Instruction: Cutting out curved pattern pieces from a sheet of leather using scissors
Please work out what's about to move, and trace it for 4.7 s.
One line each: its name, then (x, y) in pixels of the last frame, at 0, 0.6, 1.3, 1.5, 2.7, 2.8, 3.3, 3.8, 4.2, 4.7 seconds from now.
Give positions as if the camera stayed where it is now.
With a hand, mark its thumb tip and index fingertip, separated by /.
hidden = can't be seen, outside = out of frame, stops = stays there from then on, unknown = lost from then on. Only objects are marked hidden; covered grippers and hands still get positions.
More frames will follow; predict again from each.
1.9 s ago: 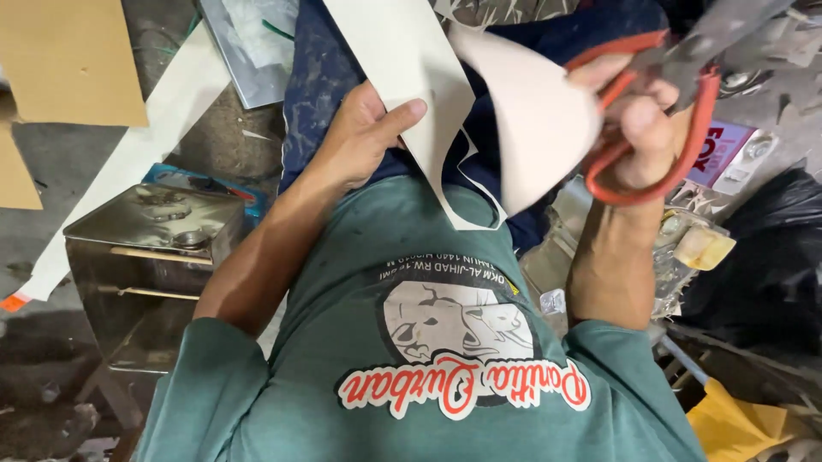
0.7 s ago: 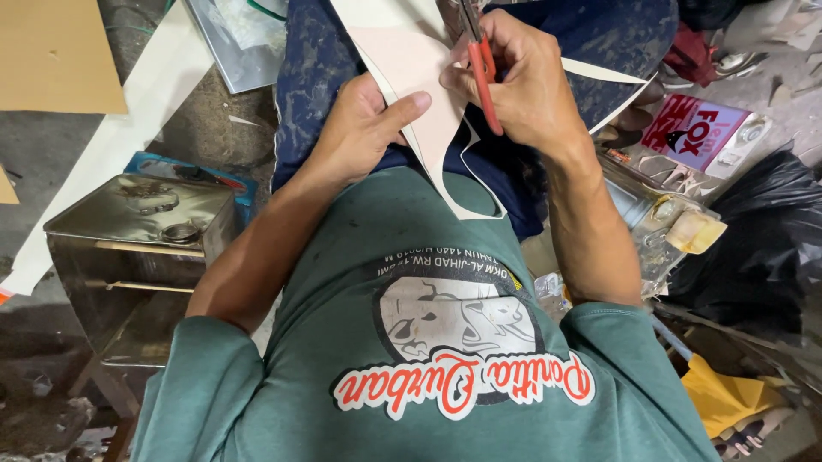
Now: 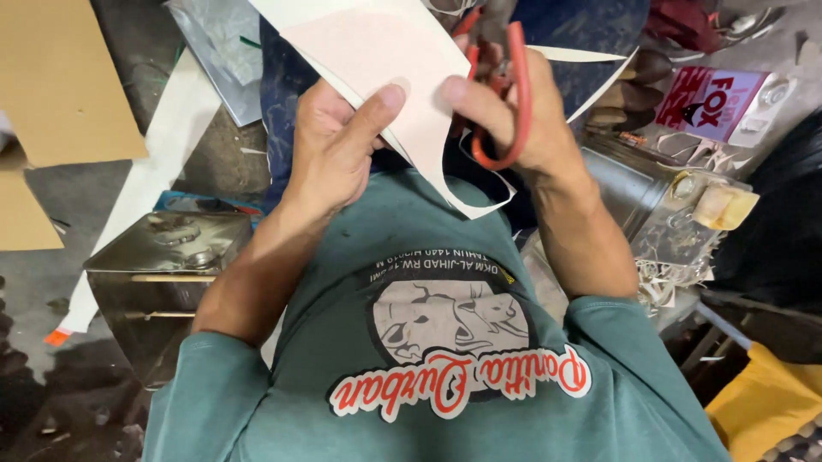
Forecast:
red-handled scissors: (496, 45) (531, 76) (478, 166) (494, 141) (503, 133) (502, 136) (503, 144) (509, 143) stops
pale pink curved pattern template: (392, 71) (425, 104) outside (427, 9) (415, 30) (414, 31) (422, 46) (431, 62) (425, 76) (431, 82)
white leather strip: (337, 8) (368, 27) outside outside outside outside outside outside outside outside
left hand: (394, 93)/(398, 78) (440, 134)/(440, 113) outside outside (444, 56)/(430, 14) (445, 53)/(433, 13) (451, 69)/(437, 23) (459, 88)/(449, 46) (454, 101)/(453, 72) (462, 111)/(467, 108)
right hand: (443, 88)/(447, 61) (466, 118)/(481, 106) (456, 208)/(468, 198) (462, 189)/(467, 171) (468, 188)/(466, 169) (468, 186)/(470, 168) (467, 189)/(477, 192) (479, 191)/(494, 192) (478, 192)/(490, 191) (481, 199)/(491, 201)

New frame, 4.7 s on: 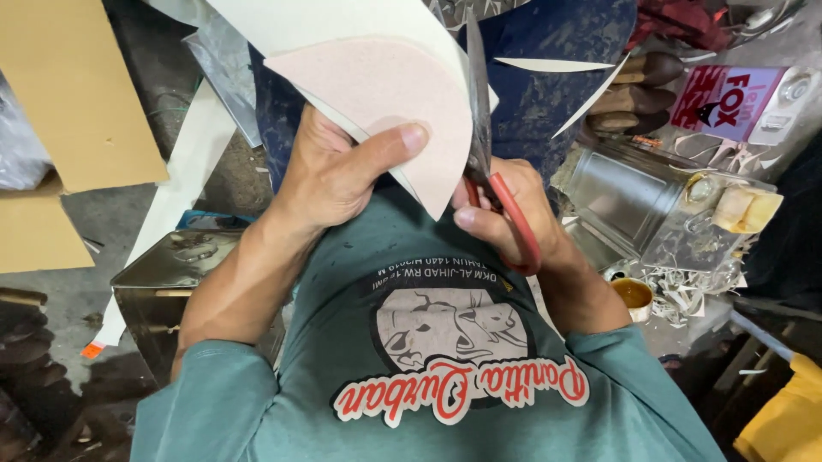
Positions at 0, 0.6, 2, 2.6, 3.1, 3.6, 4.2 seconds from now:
red-handled scissors: (482, 160) (471, 158) (448, 174) (417, 171) (393, 165) (354, 145) (335, 142)
pale pink curved pattern template: (392, 105) (387, 112) (359, 142) (335, 146) (321, 158) (302, 157) (308, 168)
white leather strip: (321, 19) (345, 24) (382, 43) (340, 41) (329, 48) (304, 54) (311, 68)
left hand: (422, 131)/(429, 128) (412, 144)/(413, 119) (359, 176)/(350, 156) (344, 184)/(355, 168) (320, 193)/(339, 187) (310, 185)/(318, 180) (313, 194)/(332, 173)
right hand: (456, 213)/(469, 213) (449, 211)/(465, 217) (451, 229)/(467, 228) (412, 219)/(428, 211) (392, 211)/(401, 207) (360, 189)/(390, 189) (346, 174)/(370, 175)

